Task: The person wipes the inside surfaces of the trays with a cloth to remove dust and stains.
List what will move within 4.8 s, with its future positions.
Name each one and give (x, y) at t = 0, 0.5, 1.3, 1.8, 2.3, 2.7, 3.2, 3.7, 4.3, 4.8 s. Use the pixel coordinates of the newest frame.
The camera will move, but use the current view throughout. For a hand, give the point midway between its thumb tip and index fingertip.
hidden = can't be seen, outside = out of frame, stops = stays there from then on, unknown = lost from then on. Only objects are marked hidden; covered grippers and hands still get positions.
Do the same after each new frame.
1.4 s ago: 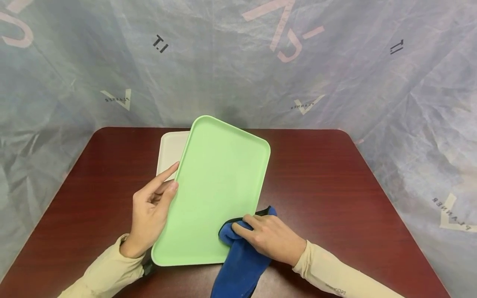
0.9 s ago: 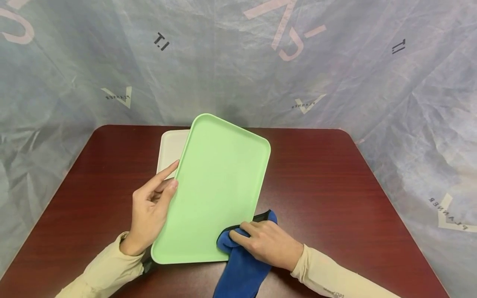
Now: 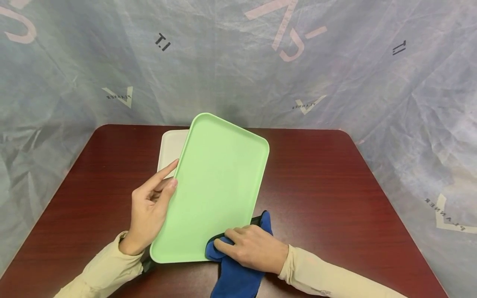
light green plastic tray: (212, 190) (212, 191) (212, 191) (213, 191) (212, 192) (206, 190) (177, 167) (132, 157) (103, 165) (111, 165)
blue cloth with black trim: (239, 264) (229, 264) (212, 264) (207, 266) (208, 265) (222, 258) (242, 250) (246, 246) stops
left hand: (176, 174) (175, 173) (175, 173) (175, 173) (174, 174) (169, 171) (132, 151) (85, 141) (58, 146) (77, 149)
right hand: (224, 246) (208, 246) (183, 246) (172, 249) (178, 249) (209, 234) (247, 217) (254, 216) stops

